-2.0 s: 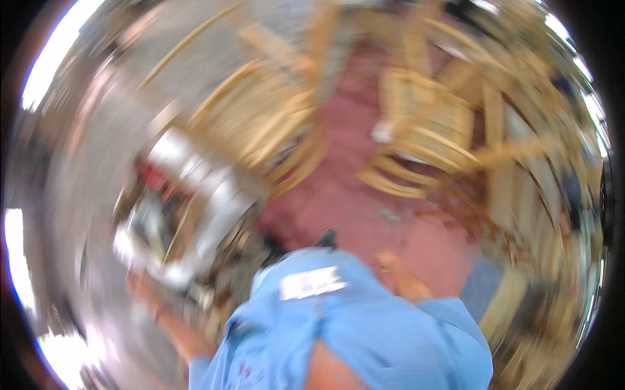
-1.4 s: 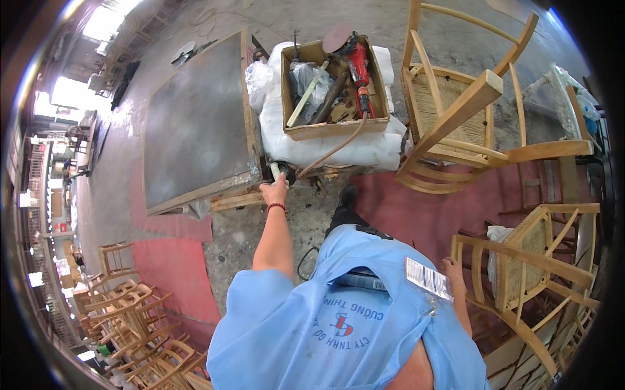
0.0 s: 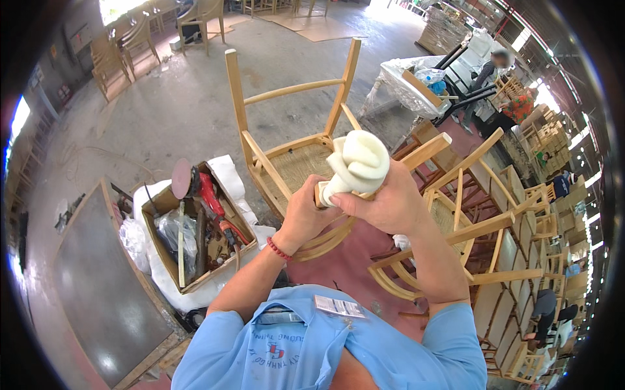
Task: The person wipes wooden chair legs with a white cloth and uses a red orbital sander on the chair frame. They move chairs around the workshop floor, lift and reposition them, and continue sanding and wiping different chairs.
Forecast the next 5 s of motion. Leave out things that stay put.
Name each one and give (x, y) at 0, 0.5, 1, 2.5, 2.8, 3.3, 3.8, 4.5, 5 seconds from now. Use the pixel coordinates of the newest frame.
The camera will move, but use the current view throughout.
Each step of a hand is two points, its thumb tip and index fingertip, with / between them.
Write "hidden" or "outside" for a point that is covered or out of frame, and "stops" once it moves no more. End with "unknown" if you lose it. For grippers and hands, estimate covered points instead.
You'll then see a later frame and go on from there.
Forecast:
white foam-wrapped hand tool: (355, 168) (347, 166) (361, 162) (335, 127) (343, 131) (403, 140) (464, 112) (460, 123) (467, 129)
left hand: (344, 205)/(329, 180) (347, 204)/(329, 187) (344, 204)/(327, 187) (345, 204)/(331, 187) (345, 204)/(328, 188) (346, 205)/(329, 187) (350, 203)/(332, 185) (342, 206)/(327, 187) (342, 212)/(327, 192)
right hand: (337, 199)/(336, 165) (335, 194)/(333, 156) (346, 185)/(351, 153) (330, 157)/(330, 130) (331, 160)/(330, 133) (389, 157)/(395, 141) (453, 119)/(460, 116) (450, 131)/(454, 129) (454, 132)/(459, 128)

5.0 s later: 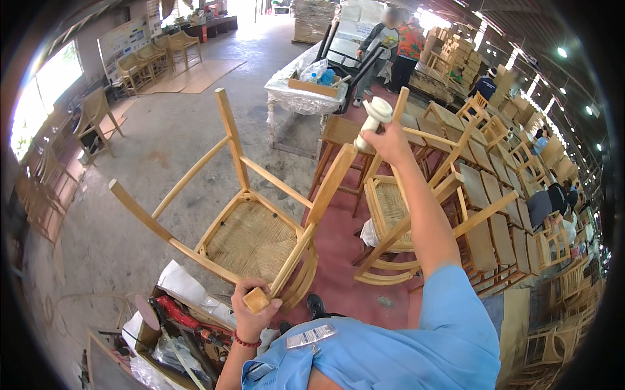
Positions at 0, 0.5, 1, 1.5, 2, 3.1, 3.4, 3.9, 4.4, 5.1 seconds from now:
white foam-wrapped hand tool: (374, 118) (268, 67) (220, 61) (223, 59) (223, 59) (94, 157) (97, 154) (101, 155) (222, 346) outside
left hand: (284, 297)/(261, 284) (282, 304)/(263, 289) (265, 295)/(268, 295) (237, 303)/(271, 296) (235, 306)/(270, 297) (249, 311)/(278, 296) (250, 310)/(280, 296) (264, 302)/(285, 291) (201, 353)/(212, 338) outside
right hand: (361, 132)/(364, 121) (255, 79)/(261, 79) (216, 71)/(224, 68) (218, 71)/(225, 69) (220, 72)/(228, 67) (100, 174)/(105, 164) (101, 172)/(107, 162) (110, 175)/(111, 166) (208, 332)/(195, 347) (264, 228)/(263, 214)

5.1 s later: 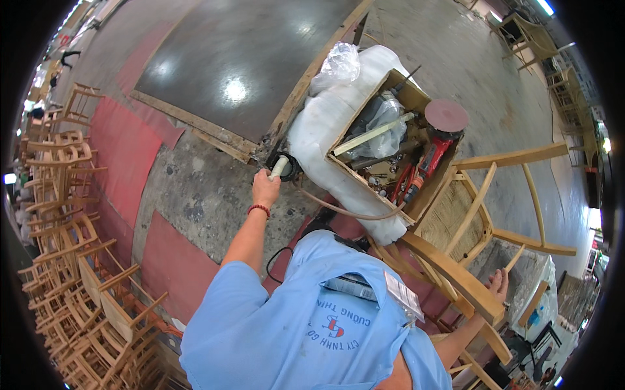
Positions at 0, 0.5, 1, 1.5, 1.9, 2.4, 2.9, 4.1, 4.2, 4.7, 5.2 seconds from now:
left hand: (276, 176)/(269, 173) (289, 165)/(275, 167) (340, 195)/(339, 181) (344, 376)/(348, 365) (330, 385)/(335, 378) outside (193, 362)/(200, 359) (165, 334)/(171, 332) (146, 324)/(151, 320) (120, 324)/(125, 319) (131, 337)/(137, 333)
right hand: (500, 273)/(503, 270) (467, 295)/(471, 291) (374, 335)/(373, 334) (257, 348)/(252, 343) (252, 338)/(249, 331) (232, 295)/(234, 290) (169, 282)/(172, 280) (88, 327)/(87, 322) (83, 337)/(79, 335) (89, 348)/(87, 347) (87, 346)/(85, 345)

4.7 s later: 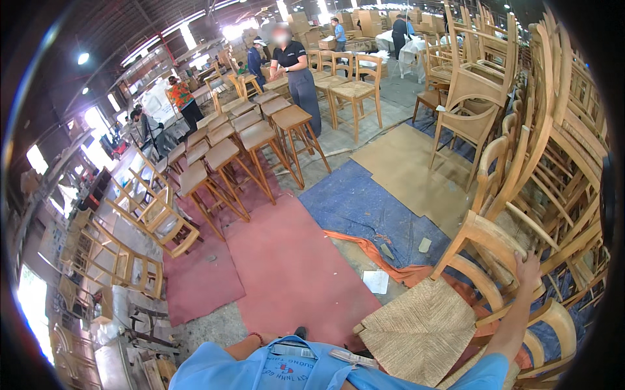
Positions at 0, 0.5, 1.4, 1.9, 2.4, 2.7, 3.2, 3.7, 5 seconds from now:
wooden chair with woven seat: (422, 330) (409, 338) (366, 376) (369, 375) (369, 375) (370, 373) (367, 375) (366, 376) (359, 383)
left hand: (284, 339)/(282, 340) (286, 310)/(284, 311) (354, 347)/(360, 334) (352, 348)/(362, 331) (356, 345)/(364, 328) (356, 345)/(362, 333) (351, 350)/(358, 341) (346, 352)/(355, 342) (329, 368)/(333, 349)
right hand: (517, 255)/(530, 252) (507, 270)/(522, 265) outside outside outside outside outside outside outside

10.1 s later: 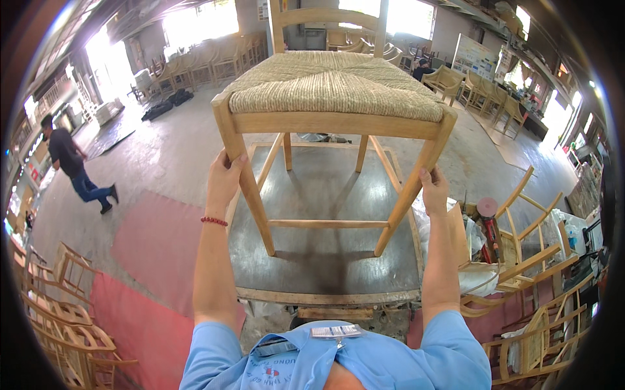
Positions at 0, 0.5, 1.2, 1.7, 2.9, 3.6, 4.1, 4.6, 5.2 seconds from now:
wooden chair with woven seat: (332, 90) (336, 98) (321, 115) (321, 115) hidden hidden hidden hidden hidden
left hand: (243, 156)/(238, 149) (246, 183)/(241, 174) (446, 335)/(449, 317) (458, 337)/(457, 332) (492, 346)/(488, 345) (492, 322)/(487, 321) (510, 307)/(506, 306) (504, 311)/(499, 310) (508, 316)/(503, 316)
right hand: (422, 169)/(422, 161) (397, 254)/(400, 248) (433, 342)/(419, 340) (509, 372)/(507, 358) outside (481, 385)/(476, 388) (498, 365)/(493, 368) (496, 372)/(494, 373) (498, 370)/(496, 372)

